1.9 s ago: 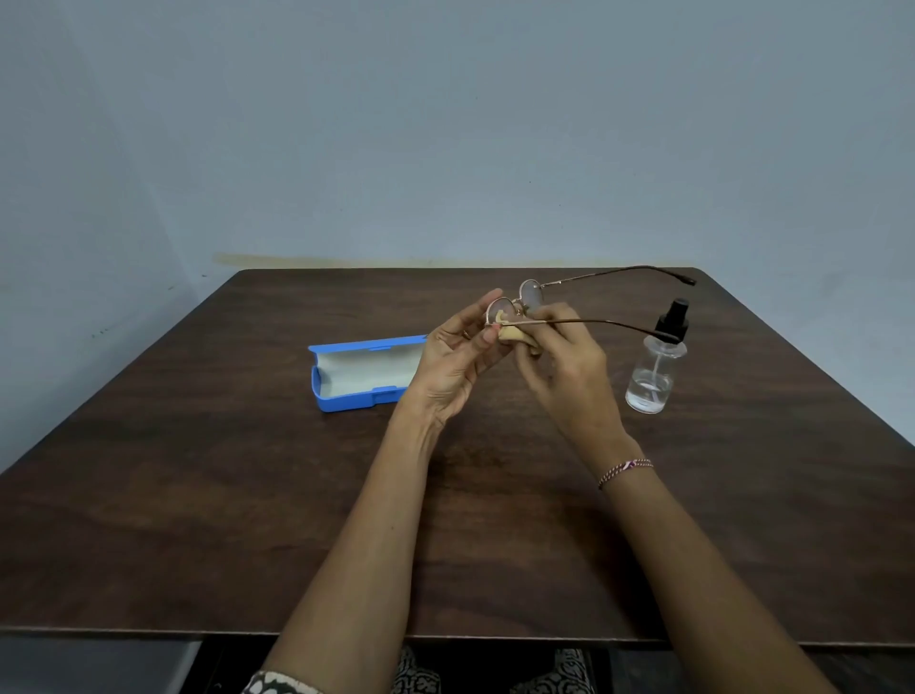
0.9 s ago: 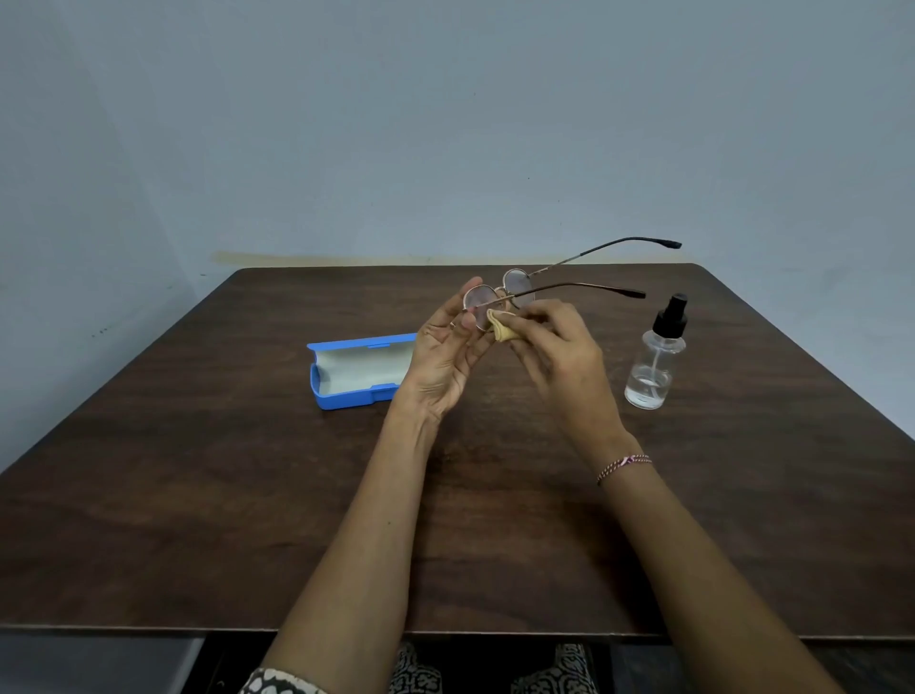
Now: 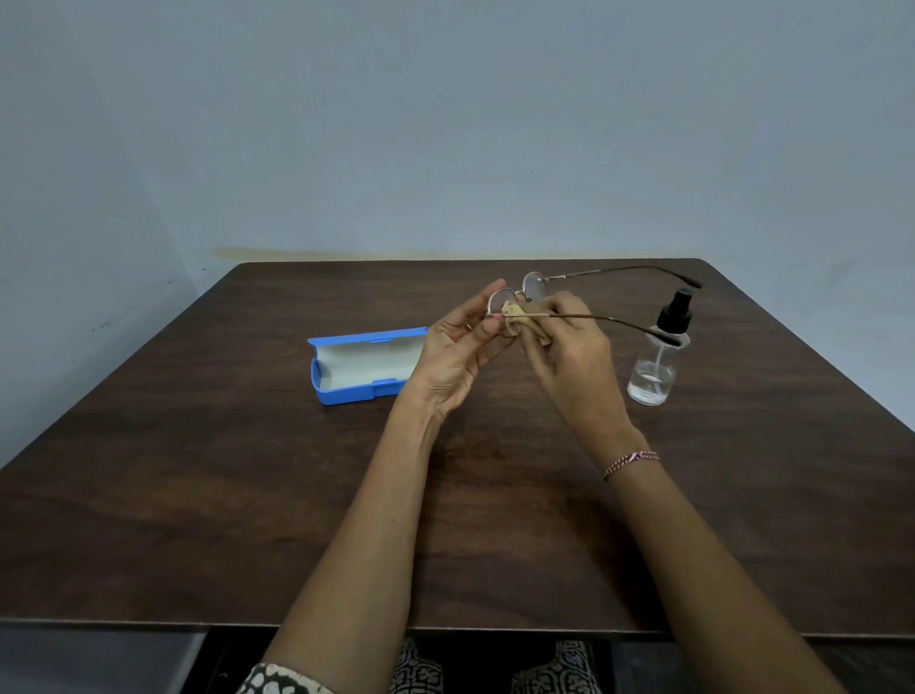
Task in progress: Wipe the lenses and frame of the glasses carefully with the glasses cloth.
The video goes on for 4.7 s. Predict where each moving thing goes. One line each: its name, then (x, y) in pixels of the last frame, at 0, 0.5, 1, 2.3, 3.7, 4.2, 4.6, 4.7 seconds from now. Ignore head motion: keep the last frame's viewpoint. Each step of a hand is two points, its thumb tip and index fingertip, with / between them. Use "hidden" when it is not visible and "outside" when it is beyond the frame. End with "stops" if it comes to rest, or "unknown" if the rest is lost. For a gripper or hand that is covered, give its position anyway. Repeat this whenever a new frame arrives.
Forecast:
round metal-framed glasses: (519, 293) (523, 296) (521, 320) (532, 296) (535, 310) (536, 309) (508, 285) (506, 286)
yellow glasses cloth: (520, 319) (514, 319) (510, 303) (528, 307) (542, 304) (550, 303) (537, 303) (530, 304)
left hand: (512, 321)/(514, 286) (513, 322)/(517, 288) (516, 327)/(525, 300) (519, 332)/(525, 293) (519, 333)/(529, 301) (515, 322)/(526, 290) (477, 296)/(488, 267) (476, 296)/(487, 270)
right hand: (524, 325)/(519, 302) (518, 326)/(512, 300) (543, 324)/(509, 297) (534, 326)/(530, 290) (570, 318)/(552, 294) (577, 308)/(557, 287) (560, 316)/(544, 284) (549, 318)/(535, 284)

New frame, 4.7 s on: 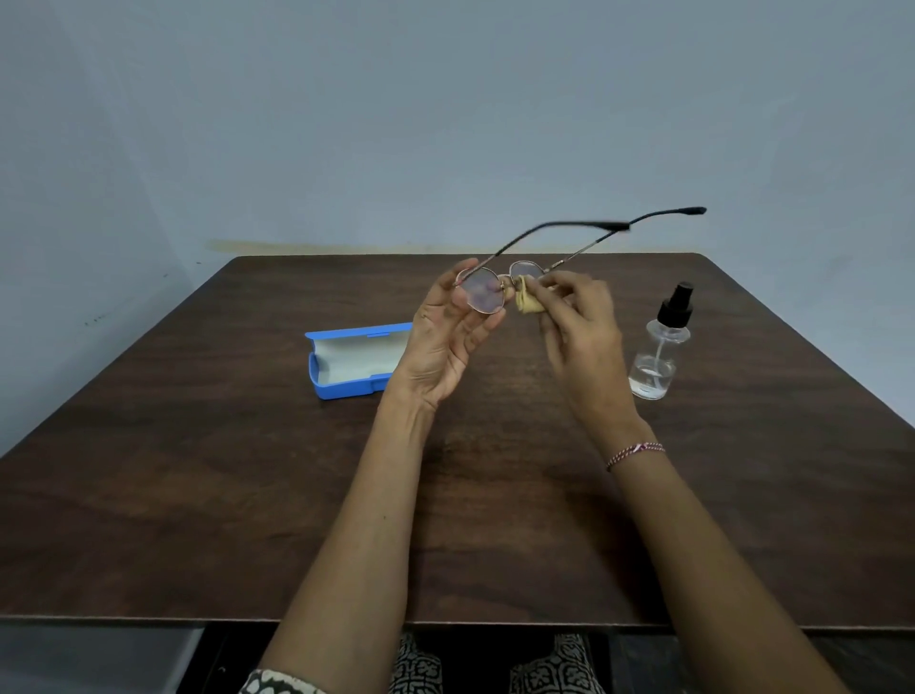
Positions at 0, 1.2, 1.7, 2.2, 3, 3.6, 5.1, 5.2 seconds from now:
round metal-framed glasses: (505, 279) (493, 296) (469, 290) (470, 290) (486, 301) (502, 316) (487, 308) (492, 309)
yellow glasses cloth: (529, 298) (533, 318) (501, 316) (509, 317) (506, 307) (524, 308) (507, 309) (515, 307)
left hand: (475, 289)/(485, 263) (512, 302)/(533, 294) (495, 292)/(505, 282) (499, 294)/(506, 280) (512, 310)/(523, 287) (523, 326)/(522, 285) (521, 315)/(516, 282) (518, 323)/(524, 289)
right hand: (548, 311)/(534, 277) (548, 318)/(536, 300) (513, 324)/(503, 293) (529, 320)/(515, 298) (534, 321)/(506, 290) (544, 313)/(523, 291) (523, 324)/(512, 288) (530, 320)/(518, 284)

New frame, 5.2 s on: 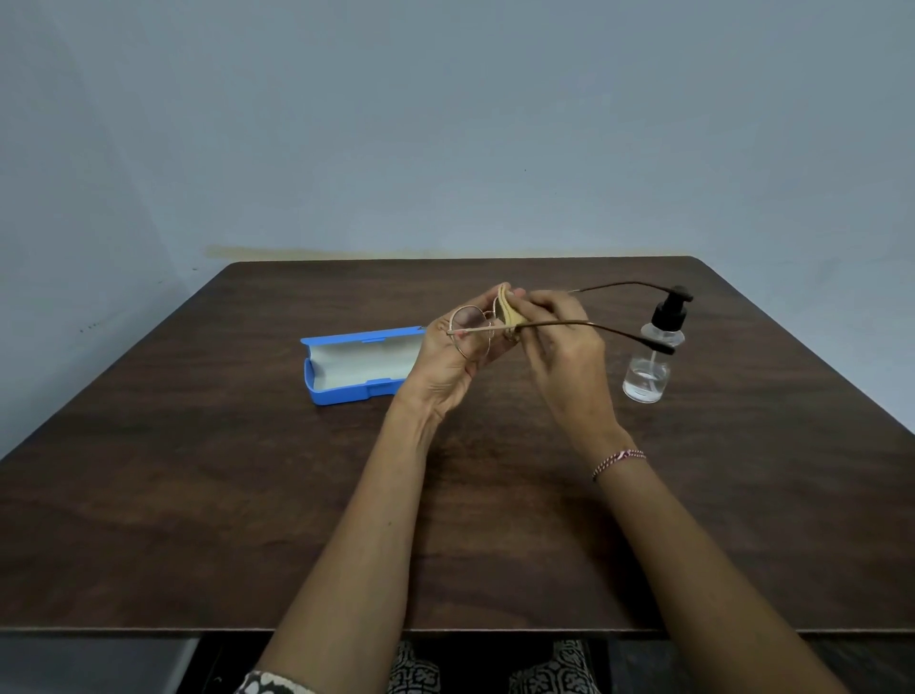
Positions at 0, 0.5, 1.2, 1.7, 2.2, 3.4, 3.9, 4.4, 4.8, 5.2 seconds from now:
round metal-framed glasses: (488, 313) (510, 328) (489, 317) (483, 317) (500, 326) (462, 299) (491, 318) (487, 317) (477, 306) (461, 295)
yellow glasses cloth: (510, 310) (534, 308) (507, 317) (503, 311) (513, 304) (507, 312) (515, 307) (504, 305) (509, 315) (503, 315)
left hand: (514, 327)/(520, 293) (533, 347)/(540, 321) (515, 327)/(518, 309) (516, 335)/(515, 294) (516, 339)/(523, 305) (487, 296)/(488, 279) (518, 323)/(521, 293) (512, 337)/(519, 296) (504, 313)/(499, 284) (489, 297)/(483, 279)
right hand: (526, 324)/(513, 288) (534, 324)/(545, 311) (527, 324)/(510, 301) (518, 323)/(509, 301) (533, 317)/(516, 297) (521, 325)/(514, 304) (535, 322)/(522, 293) (536, 324)/(510, 294) (524, 329)/(515, 305) (514, 328)/(509, 304)

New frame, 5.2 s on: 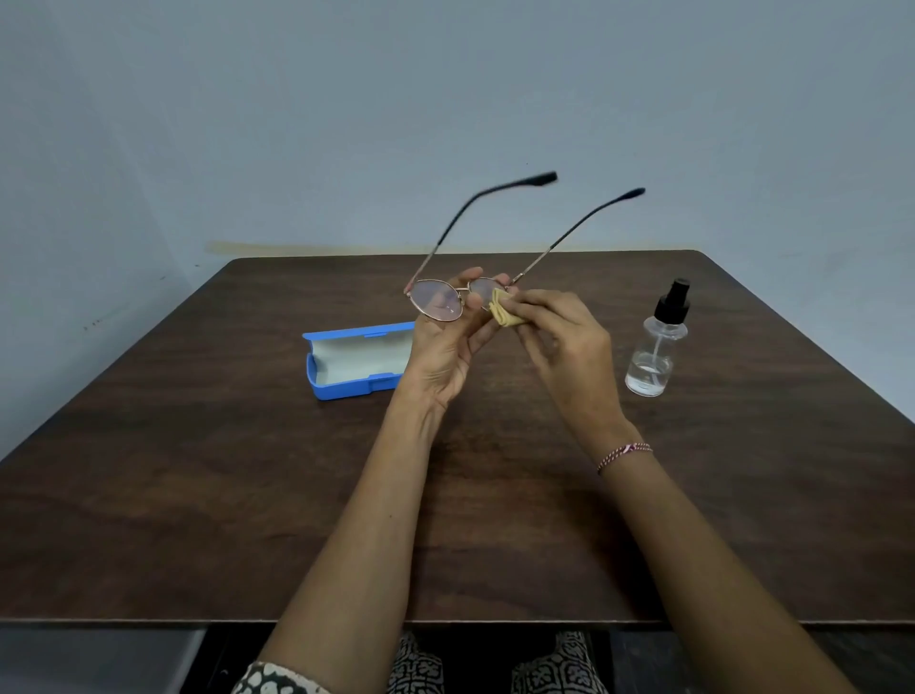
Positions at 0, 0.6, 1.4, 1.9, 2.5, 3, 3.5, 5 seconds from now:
round metal-framed glasses: (463, 289) (466, 286) (541, 292) (535, 303) (534, 308) (533, 307) (531, 279) (516, 288)
yellow glasses cloth: (505, 309) (515, 308) (596, 280) (587, 283) (585, 286) (581, 287) (550, 241) (501, 272)
left hand: (491, 291)/(485, 273) (497, 292)/(502, 285) (496, 267)/(507, 258) (483, 264)/(512, 248) (491, 291)/(515, 256) (498, 293)/(514, 253) (507, 279)/(513, 241) (503, 287)/(517, 258)
right hand: (517, 322)/(511, 298) (528, 313)/(520, 288) (601, 281)/(585, 273) (585, 286)/(570, 278) (579, 286)/(564, 270) (576, 285)/(563, 272) (550, 243)/(553, 214) (522, 287)/(502, 258)

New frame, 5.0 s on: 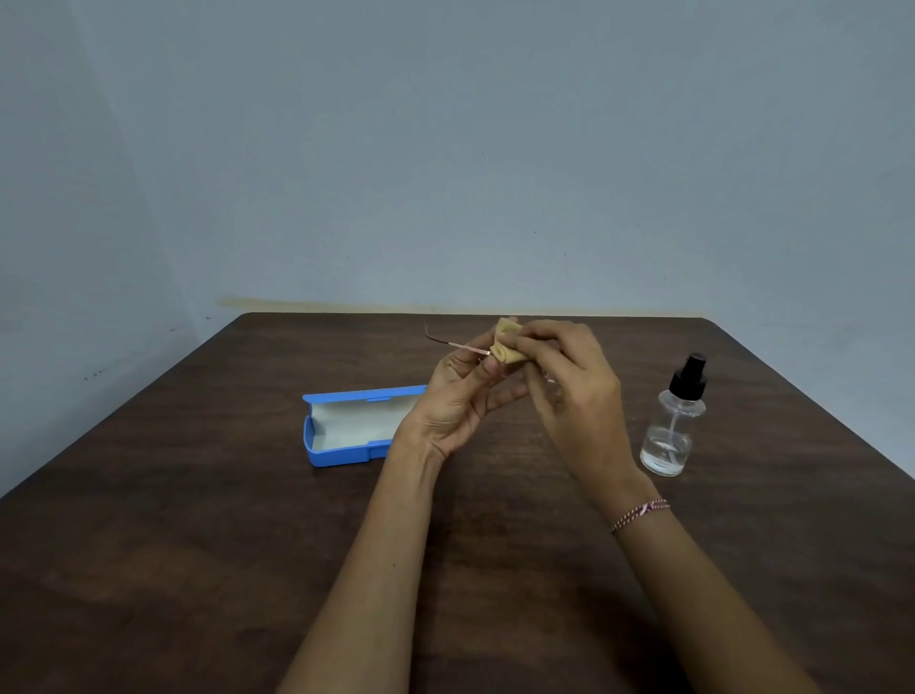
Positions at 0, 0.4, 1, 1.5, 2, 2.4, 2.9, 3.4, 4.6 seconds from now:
round metal-framed glasses: (525, 361) (524, 369) (524, 367) (512, 341) stops
left hand: (512, 360)/(526, 328) (521, 369)/(531, 330) (522, 369)/(525, 318) (500, 357)/(504, 312) (493, 349)/(499, 310) (493, 347)/(499, 306) (490, 345)/(496, 306) (508, 355)/(515, 316) (498, 348)/(503, 309)
right hand: (531, 359)/(510, 329) (529, 365)/(504, 336) (537, 356)/(515, 328) (505, 364)/(495, 332) (502, 368)/(497, 342) (520, 365)/(499, 338) (513, 366)/(496, 340) (539, 356)/(528, 321) (517, 361)/(500, 325)

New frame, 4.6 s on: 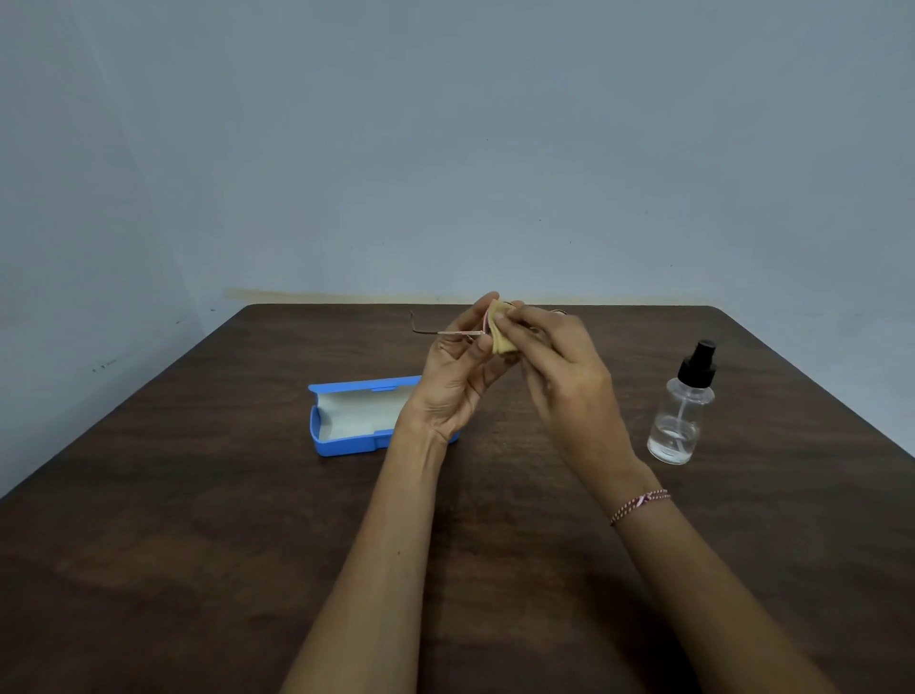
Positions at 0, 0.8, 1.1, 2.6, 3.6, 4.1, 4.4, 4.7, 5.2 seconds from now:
round metal-framed glasses: (519, 332) (507, 322) (507, 325) (514, 321) (508, 309) (478, 305) (494, 315) (482, 313) (476, 309)
yellow glasses cloth: (502, 326) (533, 329) (526, 329) (563, 313) (554, 304) (507, 330) (524, 324) (525, 325) (519, 337)
left hand: (504, 333)/(509, 294) (469, 321)/(474, 280) (467, 319)/(476, 278) (536, 331)/(546, 299) (529, 328)/(538, 297) (506, 325)/(514, 296) (521, 333)/(528, 303) (511, 330)/(522, 300) (502, 322)/(516, 296)
right hand: (523, 347)/(506, 310) (553, 342)/(538, 314) (549, 343)/(532, 314) (556, 320)/(563, 297) (571, 315)/(570, 292) (520, 349)/(509, 322) (540, 341)/(528, 314) (540, 340)/(531, 313) (538, 348)/(525, 326)

